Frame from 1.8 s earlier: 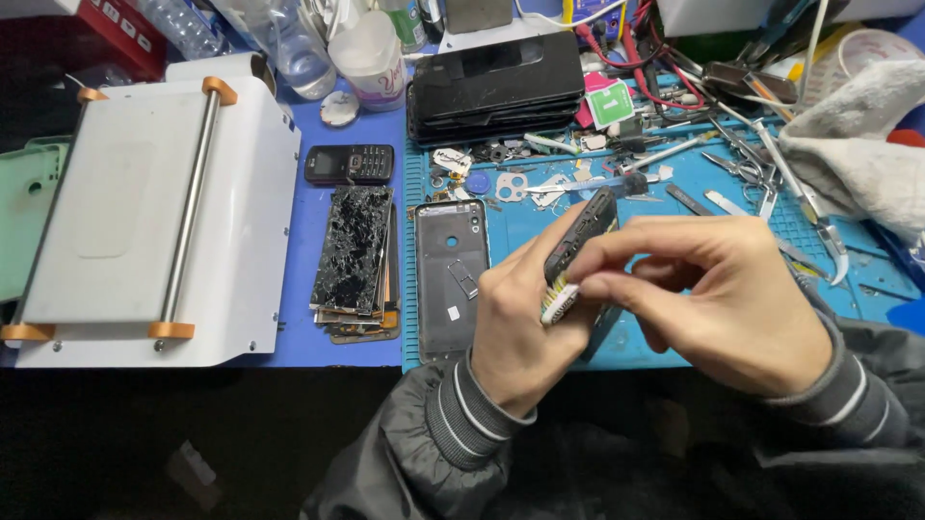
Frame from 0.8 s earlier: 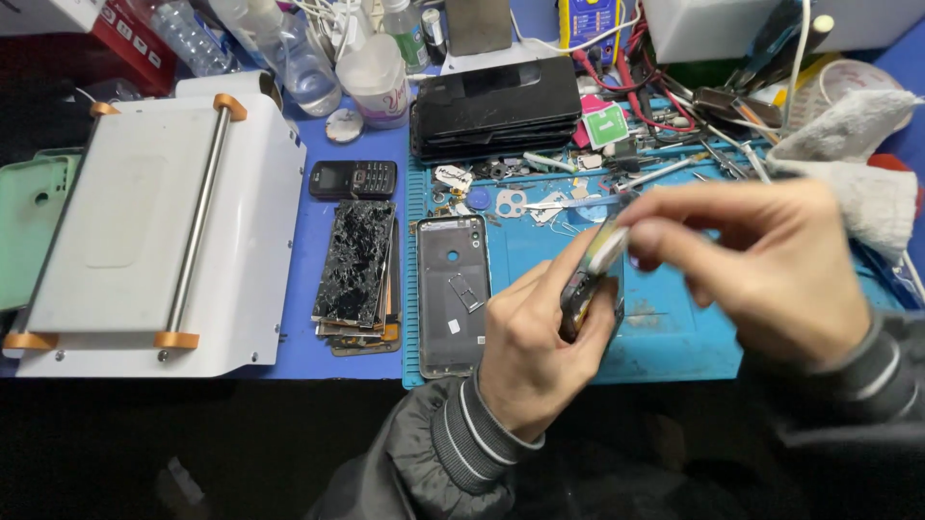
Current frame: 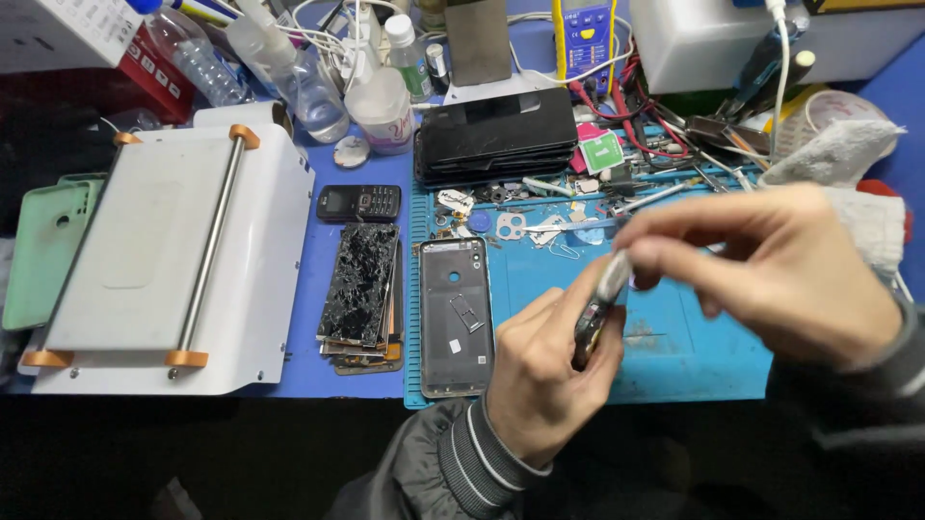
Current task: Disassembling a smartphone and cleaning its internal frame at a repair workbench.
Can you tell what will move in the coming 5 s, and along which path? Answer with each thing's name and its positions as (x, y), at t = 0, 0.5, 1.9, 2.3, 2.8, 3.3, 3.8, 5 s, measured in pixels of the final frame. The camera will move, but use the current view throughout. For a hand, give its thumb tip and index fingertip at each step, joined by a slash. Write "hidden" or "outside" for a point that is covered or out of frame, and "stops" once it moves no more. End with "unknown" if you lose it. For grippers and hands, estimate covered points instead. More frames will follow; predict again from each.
opened smartphone with yellow-edged battery: (597, 315) (600, 301) (626, 311) stops
small toothbrush head: (613, 277) (681, 217) (678, 278) (645, 301) (670, 283) (670, 271) (724, 261) (678, 281)
left hand: (616, 328)/(614, 254) (622, 320)/(616, 257) (569, 333)/(581, 310) (574, 334)/(583, 324) (581, 334)/(588, 318) (573, 334)/(587, 319) (587, 333)/(585, 321) (577, 336)/(584, 333)
right hand: (645, 274)/(623, 252) (717, 212)/(715, 190) (701, 271)/(691, 265) (681, 285)/(674, 276) (689, 275)/(677, 270) (689, 271)/(677, 265) (748, 252)/(739, 250) (694, 265)/(680, 264)

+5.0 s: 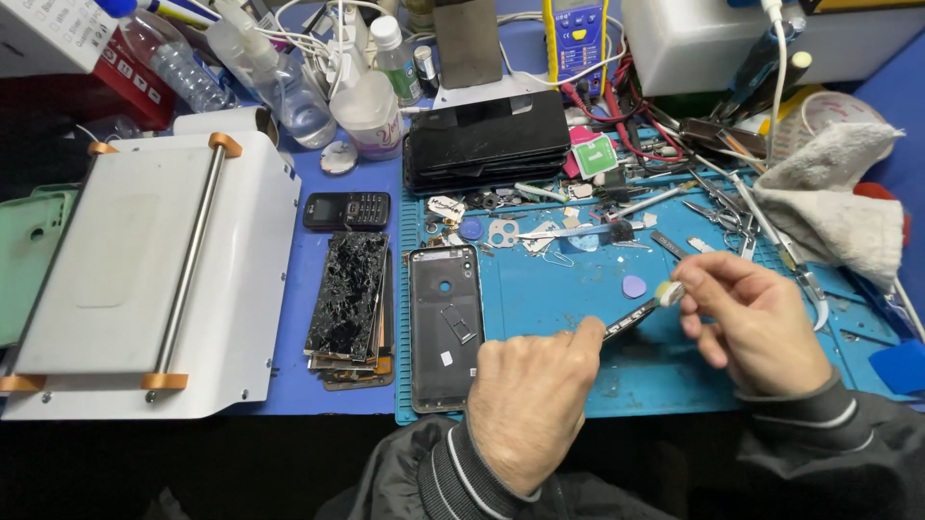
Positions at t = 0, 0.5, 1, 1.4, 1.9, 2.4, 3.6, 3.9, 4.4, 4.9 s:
opened smartphone with yellow-edged battery: (619, 328) (615, 324) (618, 327) (618, 319) (606, 326) (594, 335) (605, 334) (604, 337) (570, 357) (574, 353)
small toothbrush head: (669, 293) (654, 305) (656, 303) (639, 322) (610, 332) (655, 299) (531, 384) (529, 385) (615, 322) (633, 310)
left hand: (567, 354)/(574, 352) (563, 356)/(572, 352) (566, 350)/(576, 342) (574, 345)/(577, 334) (569, 345)/(571, 343) (548, 370)/(554, 342) (525, 396)/(547, 364) (524, 393)/(544, 366) (526, 392)/(539, 366) (535, 385)/(545, 361)
right hand: (685, 278)/(671, 276) (677, 287)/(662, 283) (682, 274)/(670, 274) (672, 292)/(667, 283) (641, 306)/(639, 299) (671, 281)/(678, 278) (578, 350)/(571, 342) (576, 351)/(571, 340) (621, 319)/(621, 313) (627, 310)/(626, 300)

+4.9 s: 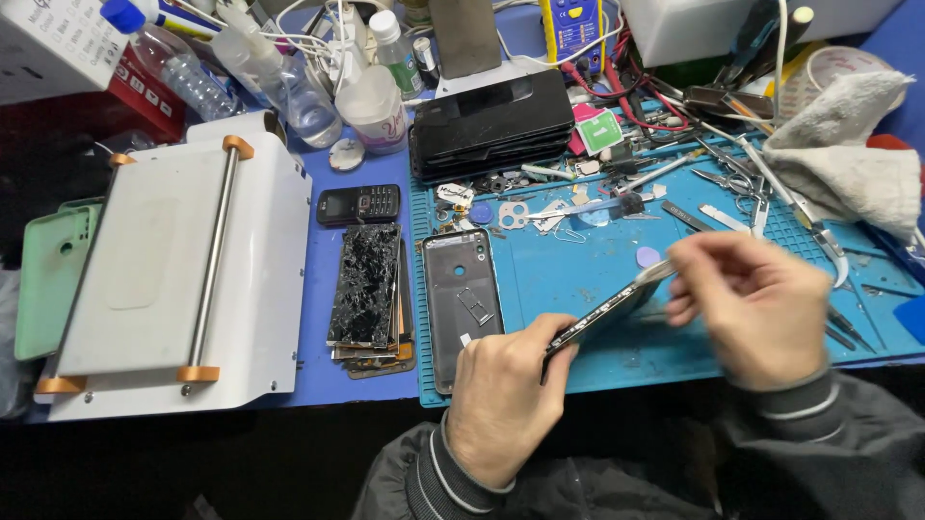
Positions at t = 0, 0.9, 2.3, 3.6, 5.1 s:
opened smartphone with yellow-edged battery: (600, 316) (598, 310) (624, 334) (620, 334) (613, 339)
small toothbrush head: (656, 272) (669, 260) (782, 279) (765, 266) (755, 221)
left hand: (562, 350)/(572, 325) (559, 346)/(568, 321) (596, 324)/(612, 302) (614, 393)/(594, 305) (645, 416)/(595, 446)
right hand: (651, 272)/(648, 262) (659, 264)/(657, 256) (817, 256)/(826, 255) (783, 270)/(814, 263) (910, 317)/(886, 354)

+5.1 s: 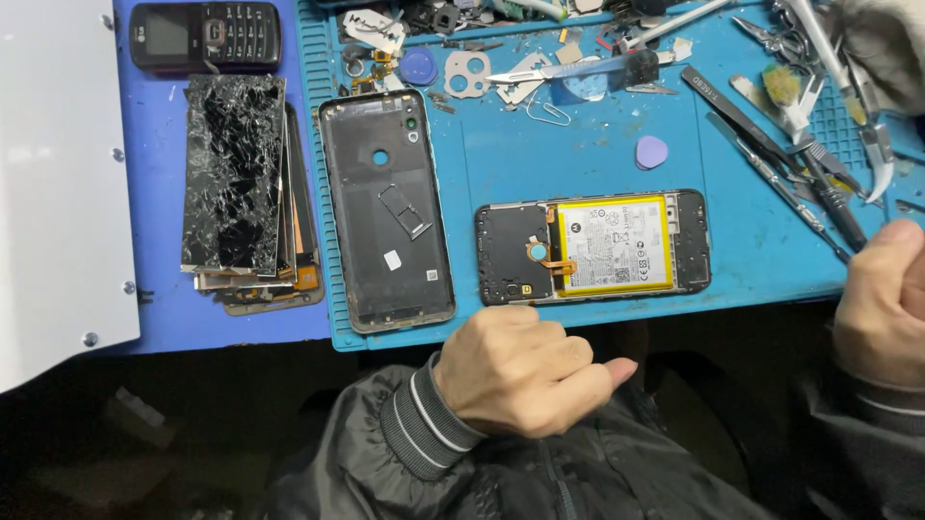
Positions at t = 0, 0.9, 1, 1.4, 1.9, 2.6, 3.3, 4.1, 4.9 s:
black precision screwdriver: (832, 205) (832, 205) (873, 164) outside (668, 190) (569, 200) (567, 190) (564, 176) (566, 194)
left hand: (623, 359)/(559, 392) (557, 413)/(558, 429) (560, 415)/(559, 429) (548, 402)/(556, 412) (531, 363)/(541, 337) (533, 270)/(531, 175) (556, 213)/(565, 190) (518, 210)/(527, 198) (522, 215)/(528, 204)
right hand: (910, 228)/(866, 267) (886, 195)/(907, 148) (897, 193)/(898, 155) outside (646, 173)/(675, 162) (560, 242)/(613, 177) (569, 180)/(588, 144) (565, 193)/(561, 126) (568, 189)/(582, 138)

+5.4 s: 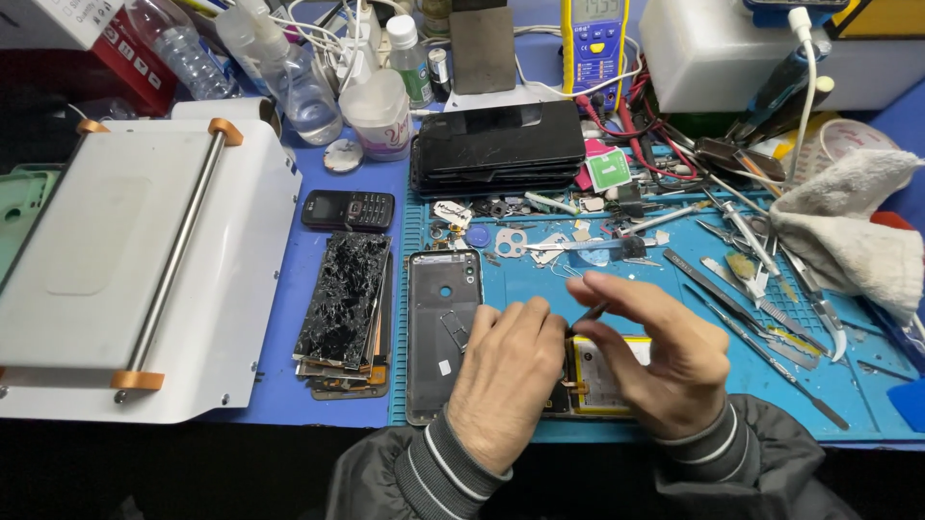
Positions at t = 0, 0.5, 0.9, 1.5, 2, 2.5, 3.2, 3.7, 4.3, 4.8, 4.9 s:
black precision screwdriver: (591, 313) (667, 316) (656, 327) (662, 328) (663, 327) (630, 349) (633, 357) (617, 374) (647, 389) (626, 402) (616, 405)
left hand: (553, 344)/(555, 336) (554, 338)/(546, 353) (555, 333)/(547, 336) (447, 320)/(445, 327) (422, 319)/(419, 315) (457, 380)/(473, 347) (546, 406)/(551, 354) (550, 406)/(548, 352) (537, 391)/(542, 363) (517, 399)/(523, 386) (522, 405)/(528, 387)
right hand: (596, 331)/(597, 271) (675, 309)/(737, 263) (673, 303)/(740, 263) (670, 302)/(682, 291) (675, 300)/(681, 281) (641, 332)/(662, 317) (648, 347)/(671, 324) (628, 368)/(657, 342) (665, 389)/(678, 353) (634, 413)/(658, 369) (620, 419)/(626, 378)

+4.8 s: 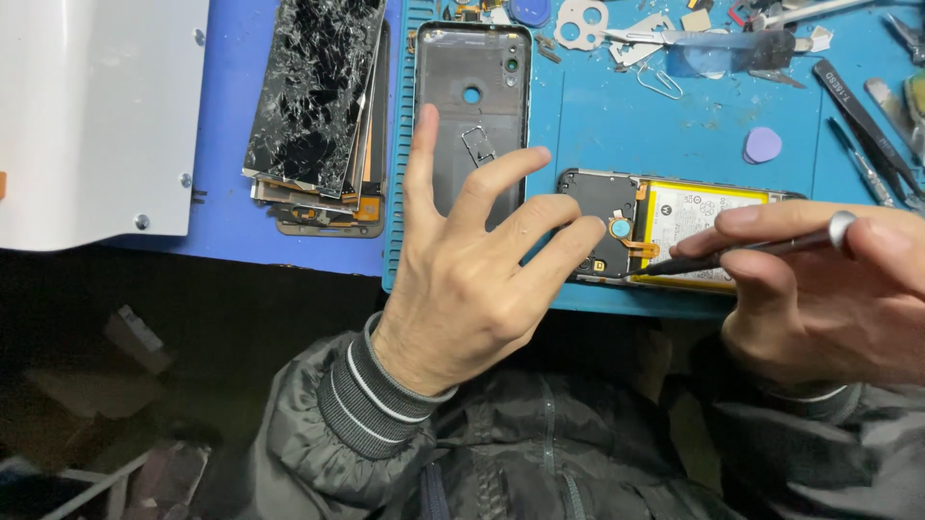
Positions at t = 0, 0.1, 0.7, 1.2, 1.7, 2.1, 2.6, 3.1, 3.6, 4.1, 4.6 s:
black precision screwdriver: (752, 251) (740, 256) hidden hidden (689, 247) (691, 244) (693, 242) (695, 239) (690, 237) (747, 222) (800, 207)
left hand: (581, 232)/(593, 215) (589, 241)/(604, 217) (677, 284)/(669, 233) (658, 270)/(655, 232) (626, 232)/(641, 211) (622, 213)/(630, 205) (627, 222)/(636, 216) (615, 215)/(615, 222) (621, 216)/(621, 218) (621, 216)/(623, 213) (626, 216)/(636, 207)
right hand: (750, 266)/(852, 210) (727, 272)/(790, 219) (638, 285)/(704, 266) (655, 263)/(731, 251) (687, 270)/(754, 231) (693, 265)/(702, 206) (703, 246)/(728, 206) (682, 258)/(717, 214) (698, 243)/(743, 211) (682, 245)/(731, 214) (818, 202)/outside

